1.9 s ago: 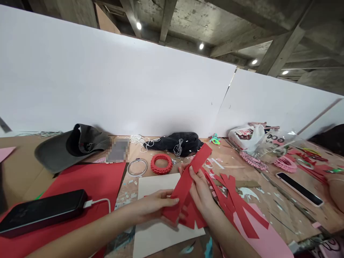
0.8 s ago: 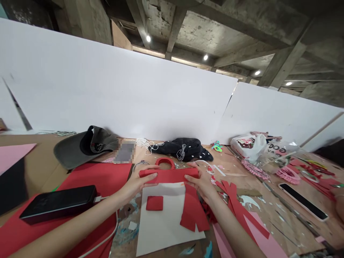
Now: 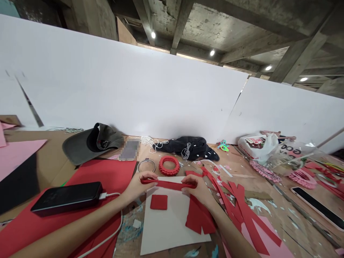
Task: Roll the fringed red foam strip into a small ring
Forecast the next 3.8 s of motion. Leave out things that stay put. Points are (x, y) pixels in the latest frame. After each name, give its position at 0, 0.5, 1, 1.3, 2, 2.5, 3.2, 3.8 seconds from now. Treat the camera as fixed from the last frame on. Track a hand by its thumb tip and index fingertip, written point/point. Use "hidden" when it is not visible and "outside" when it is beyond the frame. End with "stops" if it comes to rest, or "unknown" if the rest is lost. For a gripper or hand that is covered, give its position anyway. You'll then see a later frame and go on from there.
red foam strip: (169, 185) (167, 178) (171, 175) (168, 177) (163, 177) (164, 181) stops
left hand: (158, 183)/(157, 178) (158, 184)/(158, 176) (160, 178)/(159, 175) (163, 179)/(164, 171) (161, 178)/(164, 173) (161, 182)/(164, 176) (159, 185)/(160, 185) (158, 184)/(163, 179)
right hand: (182, 189)/(183, 183) (177, 185)/(179, 176) (188, 174)/(191, 175) (177, 181)/(177, 174) (171, 182)/(173, 169) (170, 187)/(170, 180) (174, 185)/(173, 179) (174, 185)/(173, 180)

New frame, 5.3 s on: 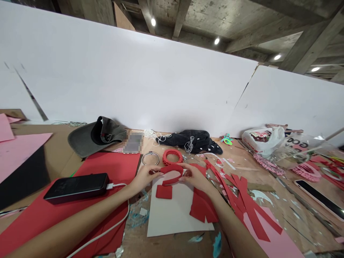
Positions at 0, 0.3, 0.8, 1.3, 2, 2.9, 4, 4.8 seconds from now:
red foam strip: (171, 171) (172, 171) (172, 173) (172, 172) (170, 172) (175, 171) (163, 192) (165, 187)
left hand: (164, 173)/(167, 172) (164, 174)/(168, 169) (163, 173)/(165, 175) (164, 175)/(165, 177) (165, 175)/(166, 177) (168, 173)/(167, 175) (172, 176)/(178, 193) (172, 172)/(174, 175)
right hand: (180, 179)/(176, 165) (180, 176)/(177, 166) (178, 173)/(178, 167) (178, 174)/(179, 169) (178, 174)/(179, 172) (186, 163)/(187, 171) (174, 177)/(170, 182) (167, 183)/(171, 166)

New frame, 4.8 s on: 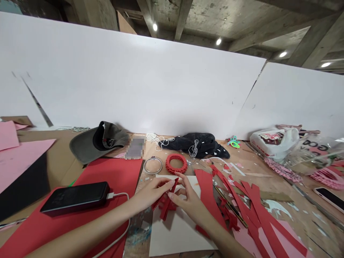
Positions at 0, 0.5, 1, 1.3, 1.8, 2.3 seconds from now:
red foam strip: (168, 199) (169, 199) (172, 184) (174, 182) (183, 183) (189, 189)
left hand: (177, 181)/(179, 184) (177, 183)/(180, 178) (173, 176)/(175, 181) (171, 184)/(176, 174) (177, 180)/(183, 181) (176, 184)/(183, 188)
right hand: (170, 194)/(175, 174) (172, 197)/(175, 173) (182, 185)/(177, 177) (184, 186)/(177, 183) (195, 185)/(197, 190) (198, 185)/(202, 186)

